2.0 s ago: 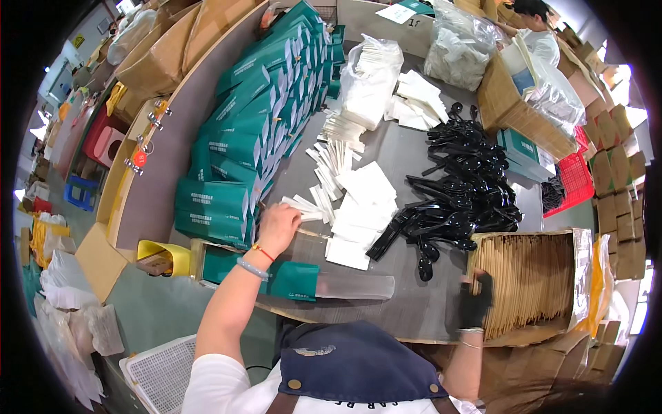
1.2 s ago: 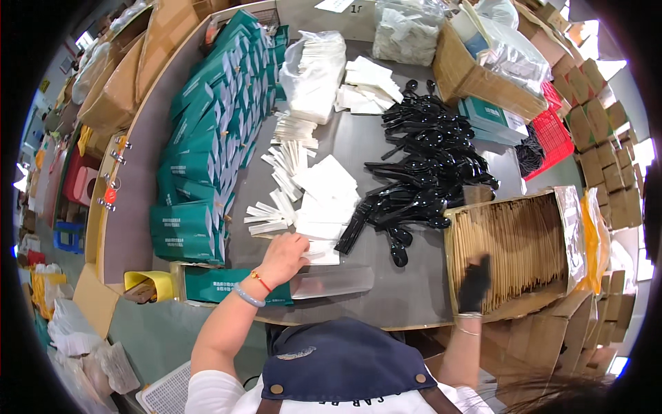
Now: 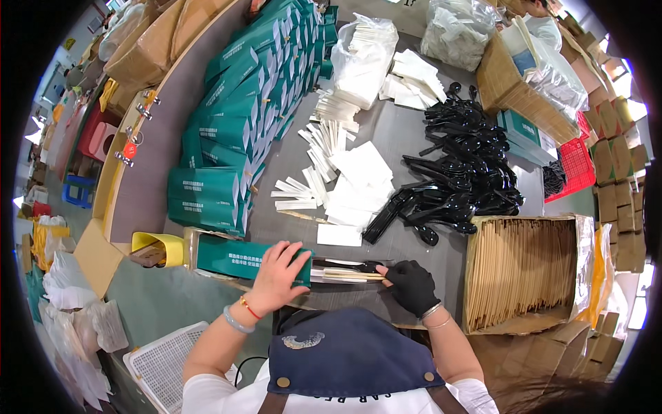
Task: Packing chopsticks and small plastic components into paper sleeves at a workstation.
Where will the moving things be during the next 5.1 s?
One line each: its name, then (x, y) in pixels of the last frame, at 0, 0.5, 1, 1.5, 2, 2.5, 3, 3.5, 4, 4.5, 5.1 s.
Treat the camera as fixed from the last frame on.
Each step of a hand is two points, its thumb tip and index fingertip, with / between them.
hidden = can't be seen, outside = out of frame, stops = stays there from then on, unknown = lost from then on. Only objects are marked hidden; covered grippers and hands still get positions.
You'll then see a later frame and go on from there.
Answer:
metal guide scoop: (352, 271) (352, 271) (364, 255) (352, 267) (342, 269) (374, 272) (374, 272) (374, 272) (374, 272) (374, 272) (358, 275)
green paper sleeve: (251, 261) (275, 262) (234, 228) (200, 209) stops
green paper sleeve: hidden hidden (280, 269) (250, 260) (260, 262) (260, 262) (260, 262) (260, 261) (256, 259) (267, 262) (270, 263)
pair of wooden chopsticks: hidden hidden hidden hidden hidden hidden (448, 227) (430, 230) (353, 262) (345, 276) hidden
white folded napkin: (339, 235) (339, 235) (339, 235) (339, 235) (339, 235) (339, 235) (341, 240) (352, 269) (341, 275) hidden hidden
black plastic spoon: hidden hidden hidden hidden hidden hidden (421, 232) (431, 247) (360, 269) (342, 264) hidden
left hand: (305, 288)/(310, 257) (327, 287)/(338, 254) (280, 251)/(295, 240) (314, 269)/(287, 233) (295, 220)/(292, 207) (304, 224)/(300, 223) (326, 244)/(322, 232) (333, 276)/(340, 265) (313, 294)/(324, 275) (323, 287)/(330, 255) (321, 283)/(335, 274)
right hand: (385, 281)/(380, 267) (353, 280)/(359, 270) (383, 280)/(396, 251) (376, 288)/(386, 260) (381, 269)/(392, 246) (502, 287)/(506, 289) (458, 260)/(462, 253) (432, 262)/(443, 251) (375, 281)/(379, 264) (361, 280)/(362, 272) (359, 289)/(370, 262)

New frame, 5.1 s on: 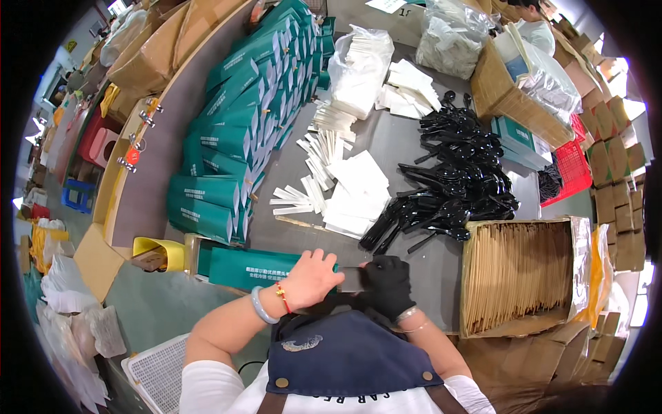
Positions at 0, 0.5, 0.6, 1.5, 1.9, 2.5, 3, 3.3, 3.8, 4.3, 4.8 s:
metal guide scoop: (354, 277) (360, 270) (353, 274) (359, 278) (359, 278) (359, 278) (359, 278) (359, 278) (359, 278) (351, 276) (353, 261)
green paper sleeve: (269, 269) (201, 190) (201, 190) (201, 190) (201, 190) (201, 190) (201, 190) (201, 190) (201, 190) (201, 190) hidden
green paper sleeve: hidden (247, 265) (249, 266) (256, 268) (256, 268) (256, 268) (256, 266) (254, 265) (257, 268) (261, 268) (200, 170)
pair of wooden chopsticks: hidden hidden hidden hidden hidden (426, 209) (400, 226) (317, 277) (338, 278) hidden hidden
white folded napkin: hidden hidden hidden hidden (349, 224) (356, 243) (346, 275) (337, 276) hidden hidden hidden
left hand: (320, 289)/(333, 279) (302, 267)/(286, 237) (311, 274)/(288, 241) (290, 214)/(287, 213) (340, 214)/(340, 207) (342, 252)/(338, 242) (325, 284)/(334, 278) (321, 294)/(329, 282) (315, 293)/(319, 260) (324, 278)/(342, 265) (248, 211)/(249, 190)
right hand: (356, 294)/(367, 268) (384, 291)/(398, 265) (380, 293)/(392, 266) (497, 289)/(503, 289) (499, 296)/(503, 292) (442, 233)/(446, 226) (429, 228)/(429, 219) (357, 271)/(356, 264) (358, 282)/(357, 277) (347, 287)/(354, 266) (380, 283)/(395, 257)

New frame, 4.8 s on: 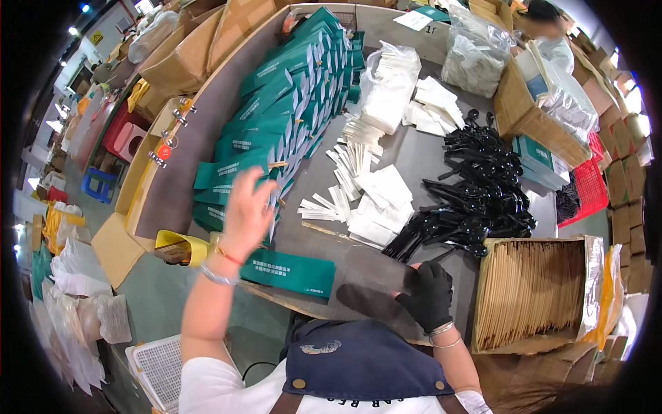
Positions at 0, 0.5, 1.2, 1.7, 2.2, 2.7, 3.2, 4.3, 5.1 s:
metal guide scoop: (374, 270) (367, 287) stops
pair of wooden chopsticks: hidden hidden hidden hidden (509, 290) (464, 226) (418, 244) (366, 268) hidden
white folded napkin: hidden hidden hidden hidden hidden (369, 235) (365, 236) (360, 282) hidden
left hand: (276, 216)/(278, 195) (333, 283)/(309, 247) (316, 222)/(314, 220) (317, 228)/(315, 226) (312, 227)/(311, 224) (351, 240)/(357, 224) (351, 250)/(348, 240) (334, 301)/(340, 282) (349, 290)/(363, 266)
right hand: (397, 295)/(414, 270) (389, 306)/(401, 279) (509, 298)/(516, 297) (515, 303)/(519, 303) (481, 293)/(479, 290) (465, 252)/(470, 248) (452, 240)/(450, 235) (391, 284)/(391, 271) (362, 296)/(370, 276)

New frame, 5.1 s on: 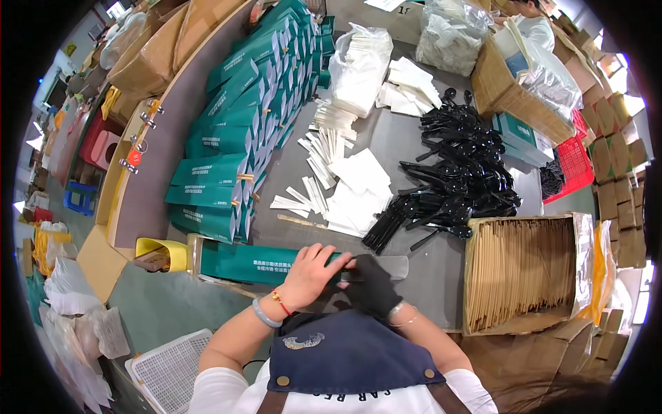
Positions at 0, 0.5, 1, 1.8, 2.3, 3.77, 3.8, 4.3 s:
metal guide scoop: (388, 267) (372, 251) (348, 276) stops
green paper sleeve: (269, 265) (197, 184) (199, 195) stops
pair of wooden chopsticks: hidden hidden hidden hidden (465, 237) (361, 279) (356, 279) hidden
white folded napkin: hidden hidden hidden (345, 224) (348, 237) (330, 277) (330, 275) hidden
left hand: (332, 280)/(344, 255) (246, 207)/(254, 190) (312, 273)/(286, 238) (330, 208)/(331, 205) (335, 243)/(333, 242) (307, 293)/(309, 258) (309, 293)/(311, 259) (329, 282)/(342, 257)
right hand: (346, 285)/(352, 264) (391, 280)/(406, 251) (367, 294)/(375, 266) (501, 286)/(507, 286) (477, 272)/(478, 263) (377, 286)/(367, 267) (373, 286)/(363, 268) (340, 285)/(347, 270)

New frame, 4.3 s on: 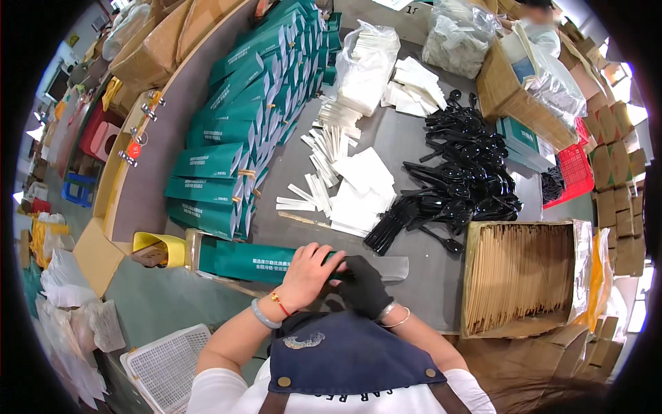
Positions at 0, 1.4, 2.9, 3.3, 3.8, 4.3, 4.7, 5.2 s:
metal guide scoop: (388, 268) (388, 268) (388, 268) (388, 268) (388, 268) (346, 261) (356, 260) (354, 276)
green paper sleeve: (267, 263) (198, 191) (198, 191) (198, 191) (198, 191) (198, 191) hidden hidden
green paper sleeve: hidden (266, 267) (253, 263) (253, 264) (265, 266) (224, 235) (198, 190) (198, 190)
green paper sleeve: hidden hidden hidden hidden hidden (294, 278) (294, 278) (253, 265)
pair of wooden chopsticks: hidden hidden (388, 254) (355, 273) (353, 276) hidden hidden hidden
black plastic spoon: hidden hidden (397, 269) (355, 267) (342, 265) hidden hidden hidden
left hand: (329, 281)/(343, 256) (293, 215)/(290, 206) (328, 296)/(337, 279) (308, 291)/(311, 260) (326, 288)/(332, 255) (294, 254)/(304, 250) (310, 267)/(293, 231) (317, 273)/(289, 237)
right hand: (340, 284)/(347, 269) (414, 264)/(424, 248) (411, 267)/(412, 263) (380, 283)/(374, 265) (370, 279)/(372, 272) (372, 285)/(384, 258) (378, 285)/(391, 257) (375, 295)/(386, 266)

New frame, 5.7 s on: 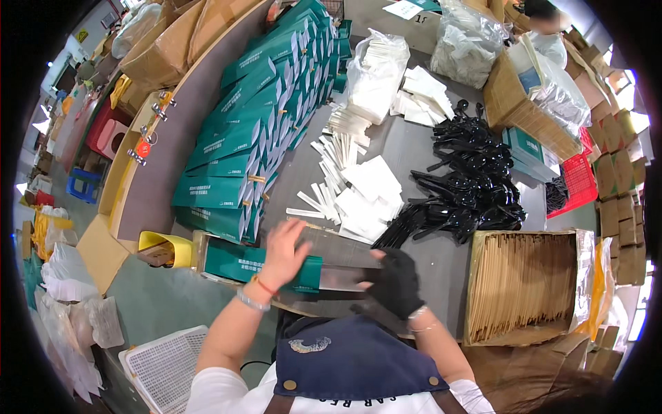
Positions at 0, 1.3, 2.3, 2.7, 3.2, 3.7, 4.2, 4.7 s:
metal guide scoop: (346, 278) (363, 278) (363, 278) (363, 278) (373, 256) (360, 279) stops
green paper sleeve: (259, 266) (259, 266) (260, 266) (276, 268) (227, 210) (207, 194) stops
green paper sleeve: hidden hidden hidden hidden (282, 268) (261, 264) (270, 265) (270, 265)
pair of wooden chopsticks: hidden (417, 226) (364, 288) (360, 288) hidden hidden hidden hidden
white folded napkin: hidden (363, 271) (341, 277) hidden hidden hidden hidden hidden
left hand: (311, 248)/(303, 221) (348, 277)/(347, 273) (312, 296)/(319, 263) (333, 297)/(344, 265) (285, 239)/(293, 236) (321, 278)/(297, 241) (308, 250)/(308, 224) (311, 218)/(312, 212)
right hand: (369, 284)/(381, 255) (440, 234)/(439, 227) (379, 298)/(372, 278) (363, 291)/(366, 286) (392, 288)/(407, 262) (385, 301)/(396, 271) (395, 247)/(393, 228) (394, 241)/(394, 238)

